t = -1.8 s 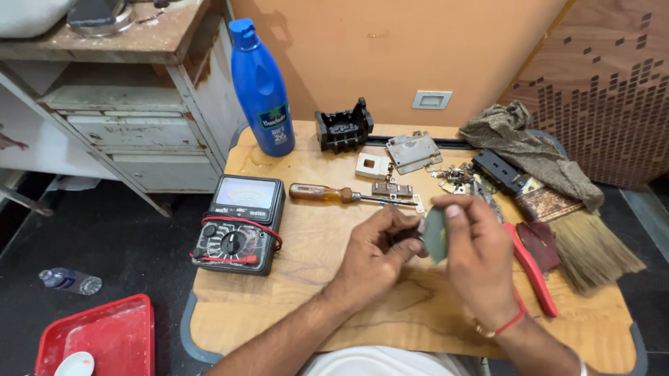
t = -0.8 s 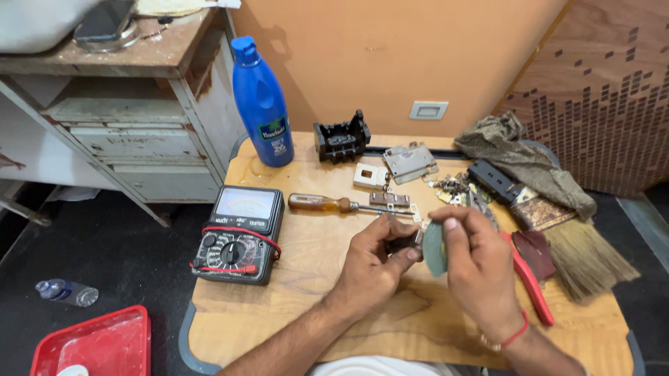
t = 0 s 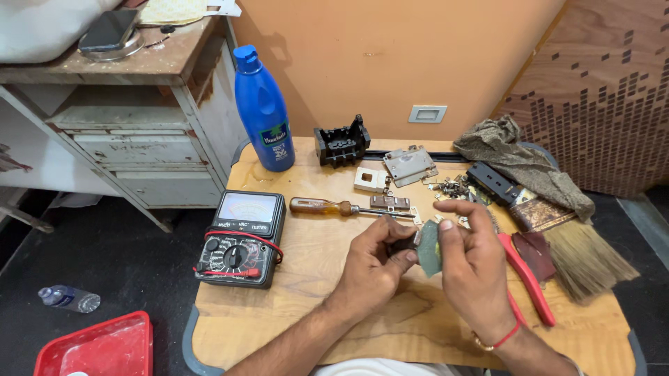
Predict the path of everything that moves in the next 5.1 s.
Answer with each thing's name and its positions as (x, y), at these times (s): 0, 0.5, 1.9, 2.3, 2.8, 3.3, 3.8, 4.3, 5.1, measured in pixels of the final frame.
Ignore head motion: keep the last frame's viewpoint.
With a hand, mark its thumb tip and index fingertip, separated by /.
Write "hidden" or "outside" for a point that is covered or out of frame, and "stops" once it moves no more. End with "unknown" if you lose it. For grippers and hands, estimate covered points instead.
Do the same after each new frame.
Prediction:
green sandpaper disc: (430, 249) (439, 245) (432, 264) (457, 227) (438, 245) (434, 247) (434, 243) (437, 244) (442, 236)
left hand: (415, 254)/(413, 237) (415, 251)/(411, 236) (412, 250)/(410, 235) (411, 243)/(403, 225) (410, 246)/(410, 229) (402, 247)/(410, 228) (405, 248)/(413, 233) (408, 246)/(415, 229) (413, 254)/(423, 237)
right hand: (443, 228)/(437, 211) (452, 225)/(445, 211) (447, 231)/(441, 220) (474, 206)/(460, 197) (435, 222)/(432, 218) (439, 221)/(434, 215) (443, 217)/(440, 212) (443, 219)/(437, 214) (450, 210)/(445, 209)

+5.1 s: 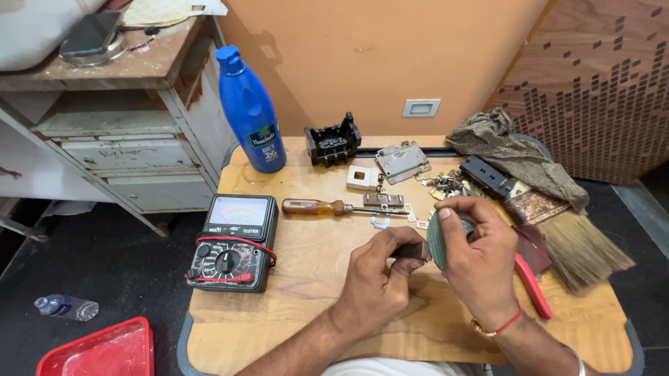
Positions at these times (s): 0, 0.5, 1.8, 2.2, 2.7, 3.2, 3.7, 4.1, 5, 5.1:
small rusty metal core block: (412, 252) (404, 240) (404, 243) (403, 243) (400, 241) (404, 246) (404, 243) stops
green sandpaper disc: (438, 239) (433, 253) (430, 247) (431, 245) (425, 253) (430, 244) (427, 242) (426, 253) (433, 246) (426, 256)
left hand: (410, 258)/(418, 241) (411, 250)/(408, 230) (412, 254)/(412, 235) (412, 251)/(408, 233) (408, 249)/(404, 233) (409, 255)/(412, 239) (410, 250)/(412, 237) stops
right hand: (445, 213)/(440, 212) (438, 221)/(433, 217) (437, 220)/(433, 218) (437, 219)/(433, 216) (432, 224)/(429, 220) (435, 220)/(431, 218) (433, 219)/(428, 216) (430, 224)/(425, 220) (435, 222)/(426, 221) (428, 223)/(421, 220)

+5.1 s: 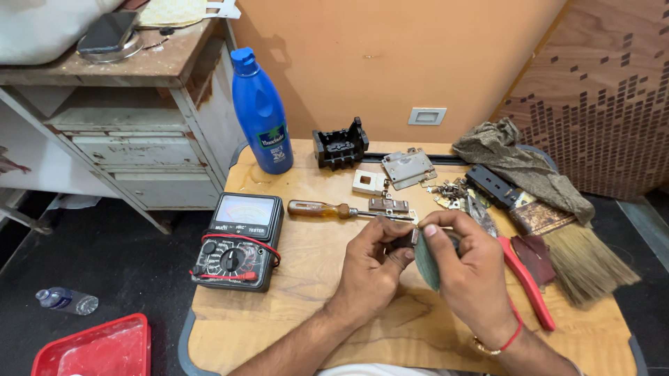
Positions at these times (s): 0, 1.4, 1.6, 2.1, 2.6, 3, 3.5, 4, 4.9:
green sandpaper disc: (428, 258) (421, 258) (426, 259) (428, 259) (427, 255) (427, 245) (428, 248) (431, 241) (436, 242)
right hand: (431, 225)/(424, 222) (432, 224)/(428, 222) (435, 225)/(430, 220) (434, 229)/(428, 225) (435, 223)/(427, 220) (432, 222)/(426, 219) (432, 223)/(425, 221) (435, 217)/(426, 217) (443, 209)/(434, 210)

